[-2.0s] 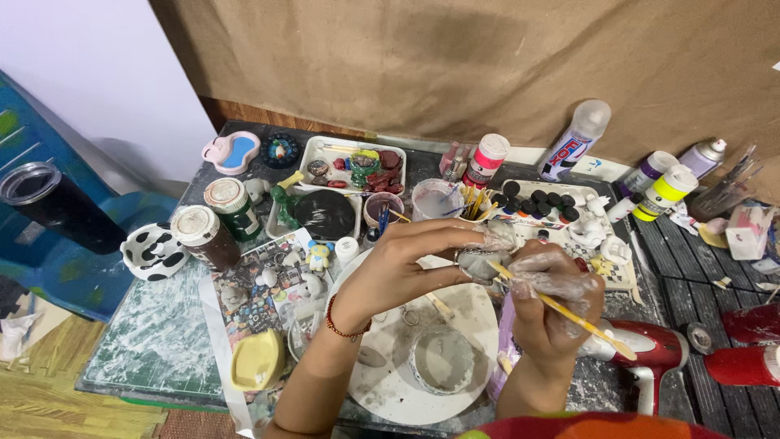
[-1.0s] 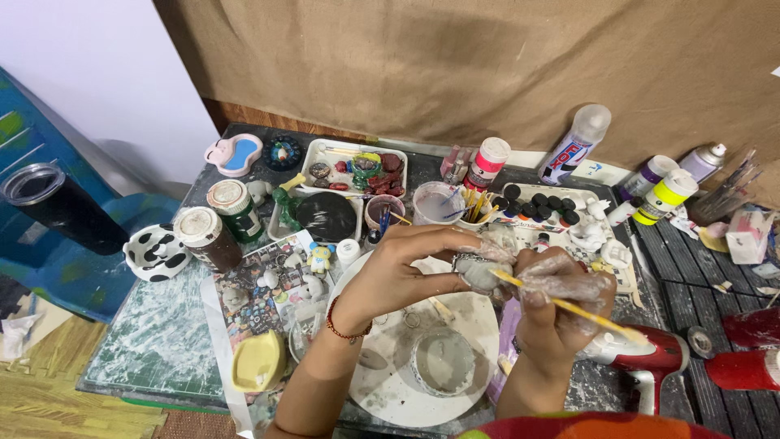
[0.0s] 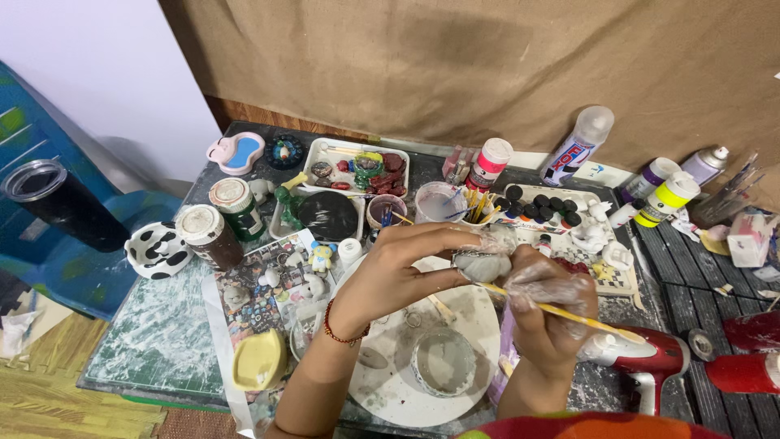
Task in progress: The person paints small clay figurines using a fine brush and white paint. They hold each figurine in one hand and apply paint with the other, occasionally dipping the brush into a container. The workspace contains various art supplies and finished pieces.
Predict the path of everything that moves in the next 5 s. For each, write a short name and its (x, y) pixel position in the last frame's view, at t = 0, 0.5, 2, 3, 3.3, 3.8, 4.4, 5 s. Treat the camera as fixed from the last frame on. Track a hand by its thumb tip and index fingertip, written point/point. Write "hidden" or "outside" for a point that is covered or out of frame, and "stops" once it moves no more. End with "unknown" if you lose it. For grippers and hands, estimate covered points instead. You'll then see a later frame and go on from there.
small gray clay figurine with keyring: (484, 266) (485, 266) (497, 279) (491, 264) (489, 259) (493, 263) (483, 265) (482, 324)
yellow sculpting tool: (563, 313) (562, 313) (593, 312) (569, 314) (561, 311) (577, 293) (630, 331) (503, 364)
left hand: (466, 282)/(478, 241) (468, 282)/(479, 240) (482, 293)/(501, 257) (476, 281)/(485, 235) (476, 275)/(484, 230) (476, 282)/(482, 233) (478, 286)/(488, 241) (474, 345)/(480, 301)
right hand: (516, 298)/(536, 288) (525, 299)/(545, 292) (553, 299)/(573, 294) (529, 293)/(550, 289) (522, 296)/(550, 285) (554, 286)/(561, 279) (577, 320)/(588, 309) (477, 363)/(475, 357)

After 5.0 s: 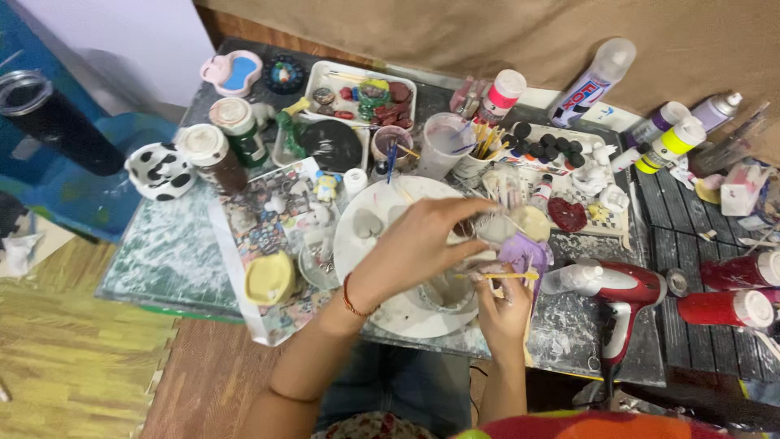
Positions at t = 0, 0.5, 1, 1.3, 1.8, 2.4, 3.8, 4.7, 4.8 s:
small gray clay figurine with keyring: (492, 228) (452, 287) (457, 291) (465, 287) (476, 278) (471, 267) (452, 310) (455, 319) (456, 320)
yellow sculpting tool: (502, 276) (514, 312) (518, 318) (531, 318) (521, 309) (514, 308) (495, 359) (499, 372) (500, 373)
left hand: (483, 248)/(492, 206) (448, 301)/(446, 265) (450, 317)/(451, 273) (452, 311)/(449, 260) (443, 299)/(451, 279) (441, 293)/(448, 261) (450, 330)/(448, 296) (452, 337)/(452, 306) (454, 338)/(452, 309)
right hand: (478, 275)/(476, 270) (497, 292)/(491, 297) (468, 306)/(500, 305) (480, 303)/(508, 283) (483, 291)/(499, 287) (477, 290)/(501, 299) (480, 339)/(496, 337) (479, 348)/(498, 351) (480, 348)/(500, 353)

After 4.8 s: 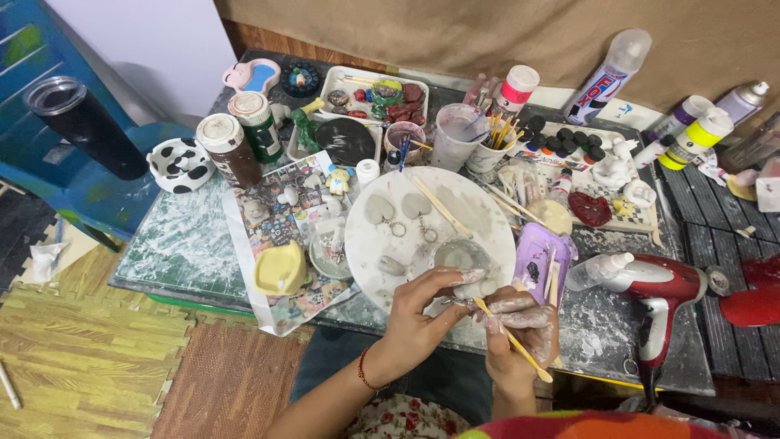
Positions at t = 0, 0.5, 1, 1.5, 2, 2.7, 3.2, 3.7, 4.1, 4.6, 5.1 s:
small gray clay figurine with keyring: (467, 289) (471, 291) (473, 294) (471, 292) (473, 294) (473, 291) (474, 288) (472, 285) (476, 290) (479, 298) (476, 275)
yellow sculpting tool: (513, 340) (515, 346) (517, 349) (515, 350) (518, 346) (517, 346) (523, 351) (525, 340) (524, 339) (535, 347) (528, 328)
left hand: (465, 307)/(463, 277) (466, 309)/(466, 279) (469, 312)/(471, 283) (468, 311)/(468, 280) (465, 311)/(472, 281) (467, 309)/(471, 279) (471, 304)/(479, 274) (471, 301)/(471, 268) (462, 309)/(469, 279) (465, 316)/(471, 286) (466, 310)/(468, 265)
right hand: (491, 316)/(513, 320) (494, 322)/(514, 325) (498, 328)/(519, 328) (494, 330)/(515, 328) (494, 323)/(514, 326) (491, 321)/(511, 322) (499, 326)/(520, 330) (500, 318)/(521, 318) (498, 318)/(518, 321) (513, 329)/(530, 327) (516, 306)/(531, 309)

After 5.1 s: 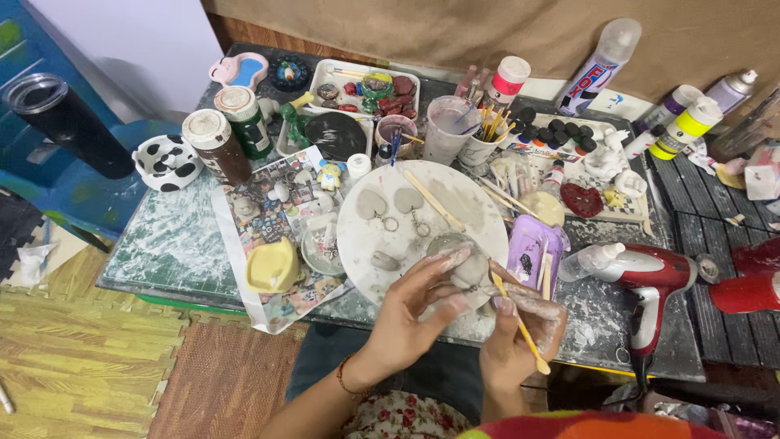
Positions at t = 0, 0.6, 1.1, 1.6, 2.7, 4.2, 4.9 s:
small gray clay figurine with keyring: (468, 271) (466, 283) (470, 287) (470, 290) (464, 290) (456, 266) (451, 268)
yellow sculpting tool: (520, 323) (513, 348) (516, 342) (515, 350) (511, 347) (523, 343) (514, 300)
left hand: (459, 306)/(460, 261) (456, 298)/(466, 265) (457, 303)/(467, 270) (462, 308)/(465, 271) (461, 309)/(457, 275) (443, 279)/(434, 237) (434, 276)/(451, 243)
right hand: (509, 301)/(523, 304) (494, 318)/(514, 324) (495, 316)/(515, 319) (495, 329)/(521, 330) (490, 322)/(517, 324) (502, 312)/(525, 314) (486, 289)/(497, 287)

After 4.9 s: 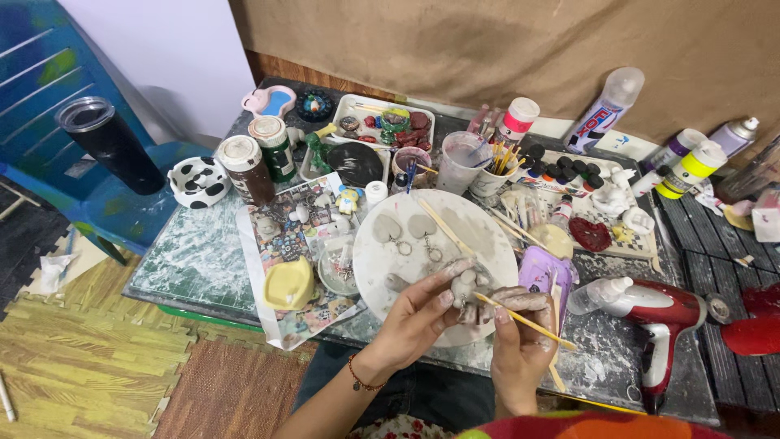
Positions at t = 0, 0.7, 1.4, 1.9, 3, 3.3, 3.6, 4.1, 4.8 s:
small gray clay figurine with keyring: (464, 288) (471, 294) (467, 295) (464, 291) (446, 286) (448, 288) (446, 288) (447, 292) (449, 298)
yellow sculpting tool: (524, 321) (528, 331) (522, 331) (526, 321) (483, 340) (482, 347) (490, 339) (496, 350) (496, 357)
left hand: (448, 295)/(465, 265) (454, 309)/(476, 277) (454, 301)/(475, 276) (451, 298)/(471, 272) (449, 304)/(451, 272) (449, 302)/(449, 273) (450, 308)/(448, 269) (452, 313)/(446, 275) (454, 320)/(446, 289)
right hand: (497, 309)/(507, 308) (496, 319)/(513, 317) (490, 321)/(507, 317) (493, 309)/(510, 309) (465, 317)/(469, 312) (464, 325)/(473, 323) (468, 315)/(471, 314) (476, 327)/(475, 323) (475, 339)/(482, 337)

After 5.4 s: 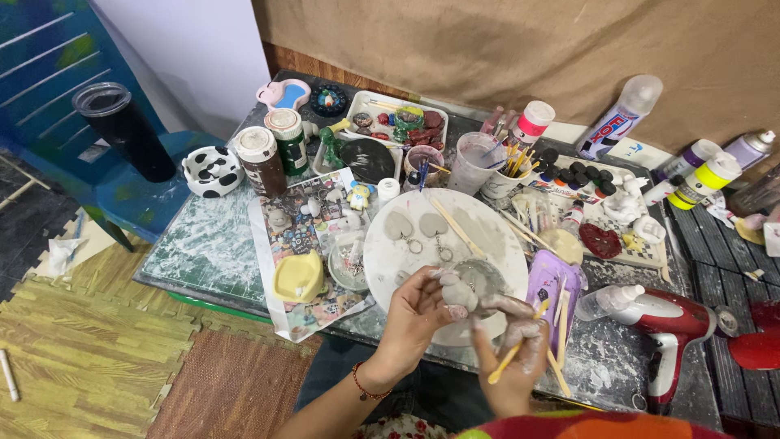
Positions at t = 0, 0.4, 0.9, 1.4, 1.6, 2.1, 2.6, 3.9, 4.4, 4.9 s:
yellow sculpting tool: (518, 345) (524, 329) (539, 270) (586, 309) (542, 327) (509, 322) (566, 321) (512, 285) (515, 274) (524, 278)
left hand: (463, 312)/(455, 275) (460, 310)/(456, 276) (462, 309)/(458, 272) (453, 304)/(445, 268) (452, 307)/(438, 272) (458, 312)/(443, 276) (451, 305)/(449, 269) (467, 315)/(465, 280) (468, 309)/(467, 273) (468, 303)/(467, 270)
right hand: (474, 317)/(509, 333) (484, 310)/(514, 321) (494, 263)/(519, 262) (577, 302)/(537, 274) (524, 319)/(525, 308) (493, 308)/(508, 309) (540, 311)/(546, 310) (498, 294)/(507, 275) (495, 285)/(506, 268) (497, 288)/(500, 276)

